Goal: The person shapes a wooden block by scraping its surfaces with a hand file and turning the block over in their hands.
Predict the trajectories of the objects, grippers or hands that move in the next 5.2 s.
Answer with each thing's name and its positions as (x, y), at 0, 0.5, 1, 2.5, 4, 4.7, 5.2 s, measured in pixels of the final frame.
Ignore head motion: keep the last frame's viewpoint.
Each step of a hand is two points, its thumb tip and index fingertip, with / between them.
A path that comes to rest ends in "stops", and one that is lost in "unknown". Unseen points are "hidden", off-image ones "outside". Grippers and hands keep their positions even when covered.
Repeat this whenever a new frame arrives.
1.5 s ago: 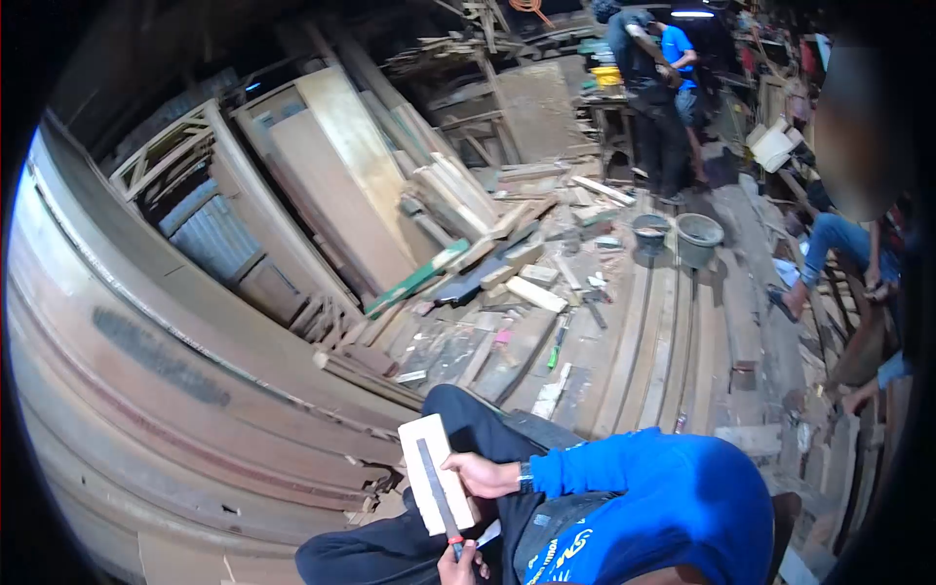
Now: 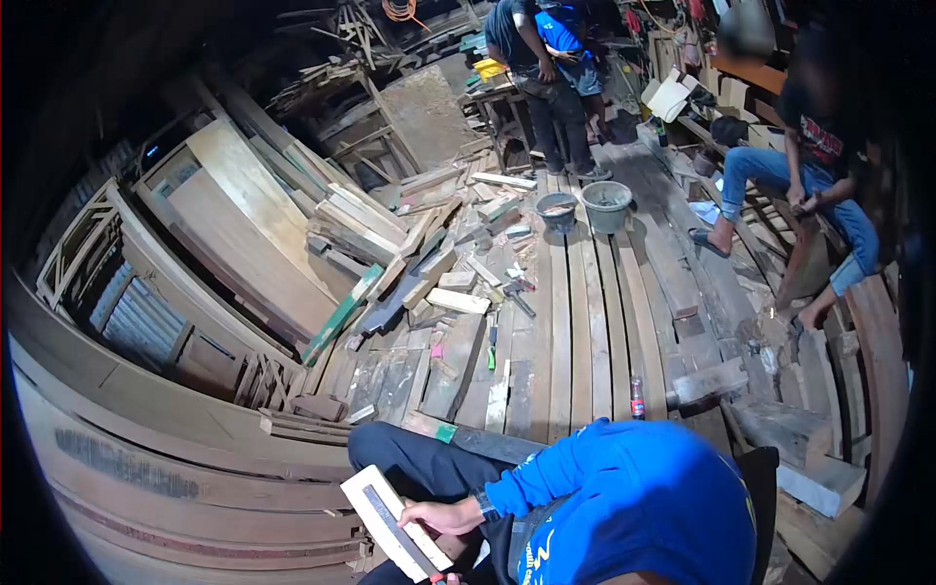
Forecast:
pale wooden block: (395, 524) (395, 523) (395, 523) (390, 532) (395, 541) (400, 539) (395, 550)
hand file with red and black handle: (405, 540) (404, 541) (404, 542) (418, 541) (418, 543) (418, 549) (417, 565)

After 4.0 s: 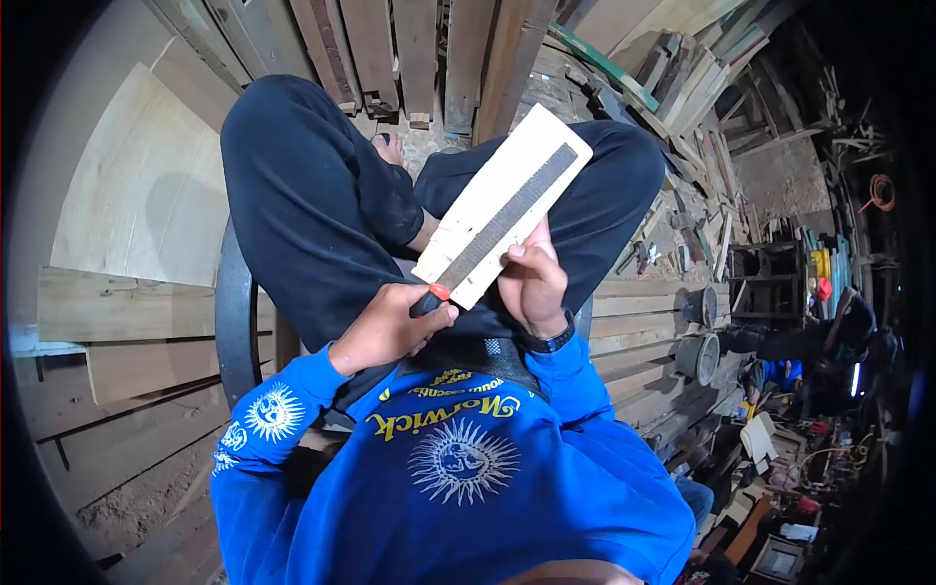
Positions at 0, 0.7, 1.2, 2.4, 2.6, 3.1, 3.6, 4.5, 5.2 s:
pale wooden block: (502, 206) (501, 210) (491, 209) (274, 176) (266, 137) (286, 98) (290, 86) (328, 59) (337, 63)
hand file with red and black handle: (493, 234) (491, 239) (473, 249) (277, 160) (286, 160) (310, 139) (313, 124) (354, 106) (359, 106)
left hand: (456, 311)/(448, 313) (456, 307)/(445, 275) (439, 293)/(443, 253) (277, 194)/(313, 187) (285, 213)/(317, 176) (302, 192)/(327, 175) (303, 185)/(330, 160) (338, 180)/(349, 166) (343, 178)/(356, 163)
right hand: (521, 240)/(518, 179) (526, 233)/(516, 185) (529, 222)/(508, 184) (355, 305)/(336, 286) (352, 469)/(346, 467) (183, 410)/(131, 326) (290, 532)/(245, 516) unknown

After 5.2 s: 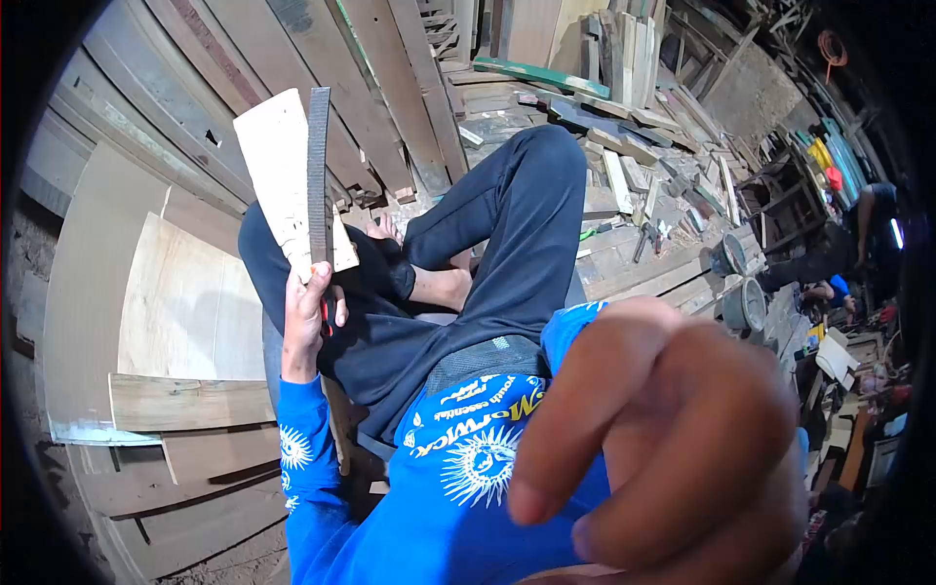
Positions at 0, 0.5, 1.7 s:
pale wooden block: (292, 186) (305, 185) (452, 216)
hand file with red and black handle: (317, 208) (334, 207) (448, 263)
left hand: (322, 257)/(332, 246) (334, 268)/(338, 263) (447, 320)/(446, 319)
right hand: outside/(589, 581) (608, 454)/(565, 424) (498, 175)/(444, 169)

